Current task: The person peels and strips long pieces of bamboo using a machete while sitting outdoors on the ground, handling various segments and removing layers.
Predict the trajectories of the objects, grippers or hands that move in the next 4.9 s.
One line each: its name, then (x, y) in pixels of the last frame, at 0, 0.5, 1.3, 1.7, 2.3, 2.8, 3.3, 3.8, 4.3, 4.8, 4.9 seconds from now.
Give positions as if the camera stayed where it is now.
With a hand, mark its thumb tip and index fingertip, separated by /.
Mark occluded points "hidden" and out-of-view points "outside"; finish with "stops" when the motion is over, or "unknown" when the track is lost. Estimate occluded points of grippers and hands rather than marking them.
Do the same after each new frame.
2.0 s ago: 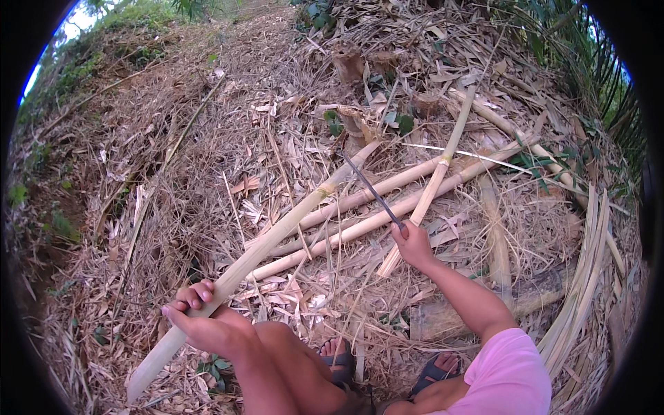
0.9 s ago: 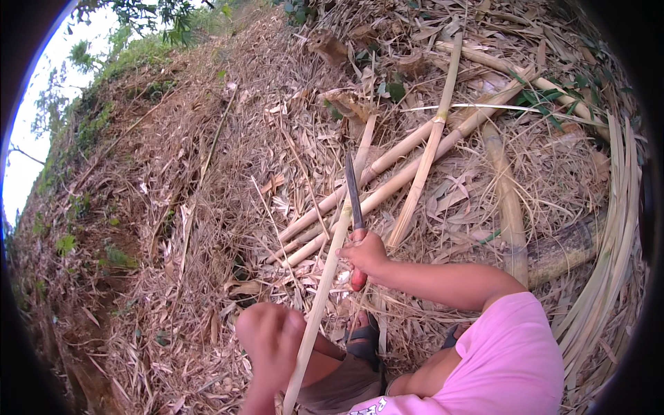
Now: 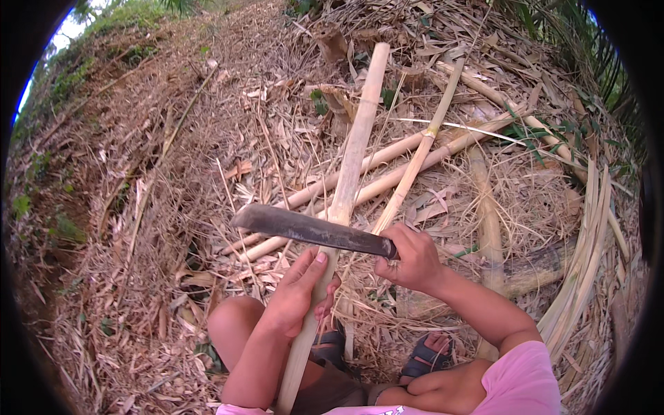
machete: (327, 234) (328, 265) (339, 267) (340, 266) (327, 263) (330, 272) (336, 237) (436, 119) (335, 272) (330, 274) (338, 267)
wide split bamboo slat: (336, 228) (347, 236) (350, 236) (341, 237) (339, 234) (335, 238) (342, 235) (351, 246) (342, 245) stops
left hand: (324, 254)/(332, 257) (332, 271)/(347, 275) (335, 273)/(348, 284) (328, 268)/(339, 280) (329, 275)/(339, 279) (326, 279)/(338, 292) (329, 276)/(339, 290) (337, 288)/(345, 298) (328, 275)/(340, 284) (337, 283)/(344, 297) (337, 281)/(344, 295)
right hand: (382, 255)/(386, 238) (380, 255)/(392, 248) (386, 223)/(398, 232) (384, 236)/(398, 242) (373, 236)/(385, 244) (375, 228)/(388, 231) (380, 218)/(389, 220) (453, 152)/(460, 154) (386, 258)/(387, 251) (381, 252)/(385, 249) (384, 240)/(391, 242)

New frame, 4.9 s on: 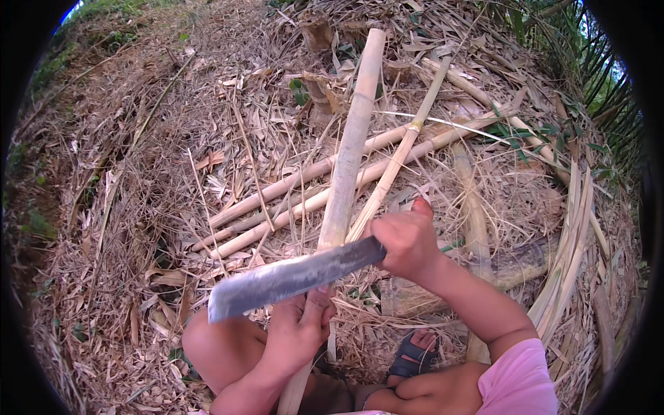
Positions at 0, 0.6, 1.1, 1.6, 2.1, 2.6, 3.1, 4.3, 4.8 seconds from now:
machete: (322, 267) (334, 235) (340, 246) (365, 204) (316, 268) (389, 176) (319, 266) (312, 276) (316, 272)
wide split bamboo slat: (332, 239) (338, 219) (344, 227) (329, 245) (333, 242) (346, 255) (342, 244) (332, 242) (337, 239)
left hand: (325, 284)/(332, 298) (325, 275)/(333, 282) (331, 286)/(330, 300) (323, 277)/(331, 280) (329, 289)/(337, 287) (340, 291)/(350, 291) (334, 294)/(336, 294) (311, 273)/(331, 293) (339, 283)/(338, 301)
right hand: (372, 237)/(380, 238) (394, 228)/(399, 227) (382, 228)/(391, 227) (406, 220)/(409, 221) (370, 251)/(376, 248) (410, 205)/(415, 204) (370, 250)/(376, 248) (367, 266)/(370, 257) (365, 244)/(373, 246)

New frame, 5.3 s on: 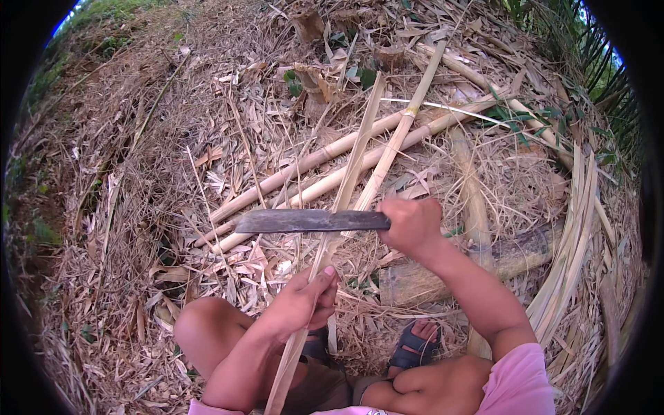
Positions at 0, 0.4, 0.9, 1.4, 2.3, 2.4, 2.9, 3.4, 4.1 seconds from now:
machete: (334, 221) (329, 238) (346, 247) (343, 239) (336, 222) (321, 241) (316, 264) (350, 247) (494, 149)
wide split bamboo slat: (328, 244) (340, 256) (353, 264) (352, 277) (322, 249) (324, 255) (336, 244) (345, 233) (366, 269)
left hand: (332, 268)/(332, 291) (342, 279)/(339, 304) (349, 288)/(343, 313) (319, 331)/(315, 352) (301, 271)/(331, 292) (306, 272)/(334, 293) (317, 279)/(338, 303) (321, 285)/(338, 308) (315, 331)/(323, 352)
right hand: (379, 217)/(388, 219) (372, 223)/(378, 224) (389, 215)/(394, 218) (490, 172)/(495, 178) (371, 256)/(382, 251) (359, 268)/(377, 259) (347, 276)/(384, 256) (377, 252)/(410, 231) (499, 148)/(510, 165)

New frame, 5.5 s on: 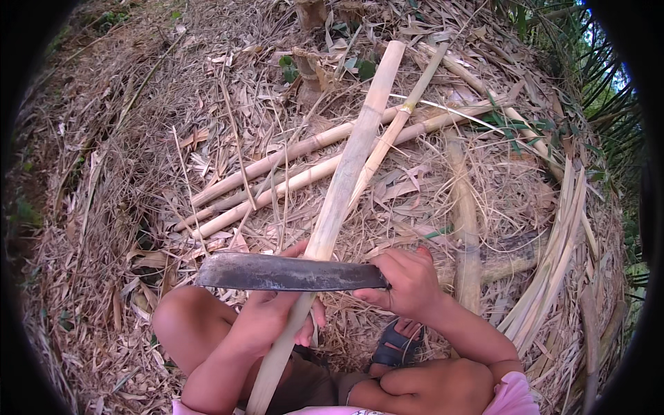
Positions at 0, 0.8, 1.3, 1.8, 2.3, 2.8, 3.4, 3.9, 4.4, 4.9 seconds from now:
machete: (316, 275) (299, 269) (293, 268) (301, 258) (297, 270) (299, 260) (328, 212) (288, 270) (299, 271) (302, 281)
wide split bamboo slat: (321, 244) (314, 248) (311, 248) (310, 243) (309, 247) (306, 246) (311, 249) (319, 249) (326, 251) (326, 253)
left hand: (301, 278)/(304, 254) (306, 283)/(308, 268) (310, 281)/(301, 261) (311, 278)/(303, 259) (308, 279)/(294, 256) (308, 279)/(297, 261) (300, 272)/(304, 260) (306, 278)/(325, 297) (306, 278)/(327, 291) (313, 283)/(324, 300)
right hand: (354, 294)/(379, 270) (334, 291)/(365, 268) (339, 296)/(357, 276) (341, 289)/(360, 273) (339, 295)/(357, 283) (336, 285)/(359, 278) (361, 258)/(359, 266) (332, 295)/(351, 268) (322, 299)/(350, 273) (325, 294)/(363, 275)

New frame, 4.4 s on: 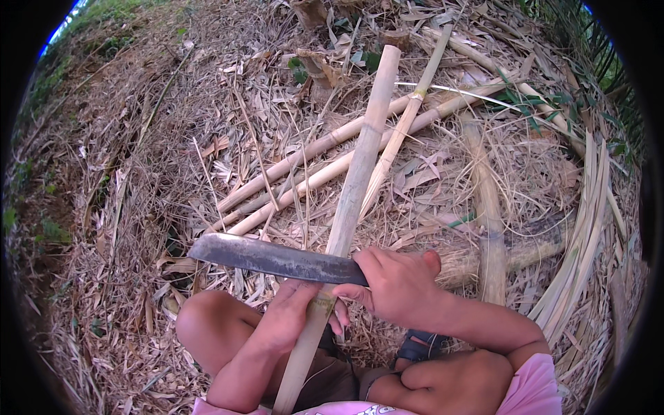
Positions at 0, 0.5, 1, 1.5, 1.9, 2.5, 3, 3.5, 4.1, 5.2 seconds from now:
machete: (311, 267) (315, 276) (319, 270) (329, 237) (337, 209) (297, 304) (309, 299) (304, 294) (428, 131) (465, 126)
wide split bamboo slat: (338, 245) (338, 247) (338, 244) (341, 279) (330, 252) (338, 262) (339, 259) (340, 258) (347, 260) (347, 264)
left hand: (319, 273)/(342, 285) (325, 277)/(338, 294) (332, 283)/(338, 303) (329, 315)/(338, 318) (326, 281)/(341, 273) (332, 313)/(336, 270) (342, 319)/(338, 275) (333, 299)/(335, 274) (328, 305)/(345, 301) (336, 310)/(348, 302)
right hand: (334, 293)/(364, 266) (336, 288)/(377, 268) (340, 285)/(382, 260) (462, 169)/(470, 188) (383, 243)/(393, 243) (329, 319)/(360, 285) (331, 312)/(372, 283) (335, 306)/(370, 280) (438, 182)/(450, 203) (478, 161)/(480, 188)

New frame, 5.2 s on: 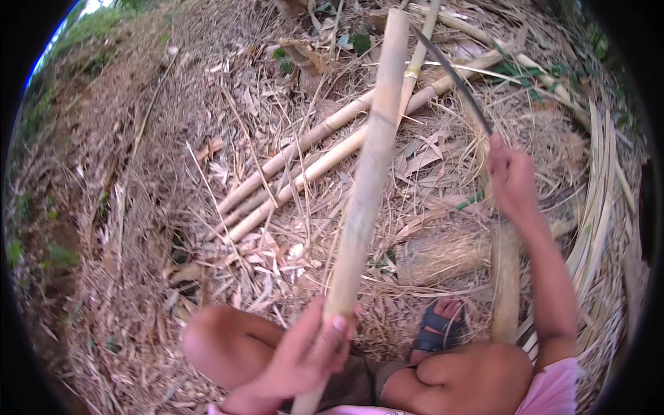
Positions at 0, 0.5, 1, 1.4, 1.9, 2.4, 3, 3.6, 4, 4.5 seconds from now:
machete: (469, 99) (320, 285) (400, 135) (321, 278) (480, 111) (313, 274) (316, 255) (310, 283) (314, 274) (404, 133)
wide split bamboo slat: (351, 259) (340, 240) (343, 252) (344, 238) (352, 263) (331, 234) (346, 230) (347, 240) (339, 238) (342, 255)
left hand: (341, 311)/(355, 301) (331, 289)/(342, 291) (339, 289)/(352, 305) (340, 286)/(350, 304) (340, 316)/(348, 322) (325, 283)/(341, 292) (340, 290)/(347, 286) (338, 293)/(347, 298) (339, 292)/(340, 304) (340, 304)/(342, 311)
right hand: (487, 137)/(490, 165) (349, 300)/(395, 266) (422, 176)/(442, 194) (345, 293)/(391, 259) (472, 139)/(475, 168) (334, 287)/(383, 256) (344, 266)/(390, 240) (329, 297)/(379, 269) (334, 289)/(385, 260) (417, 174)/(442, 191)

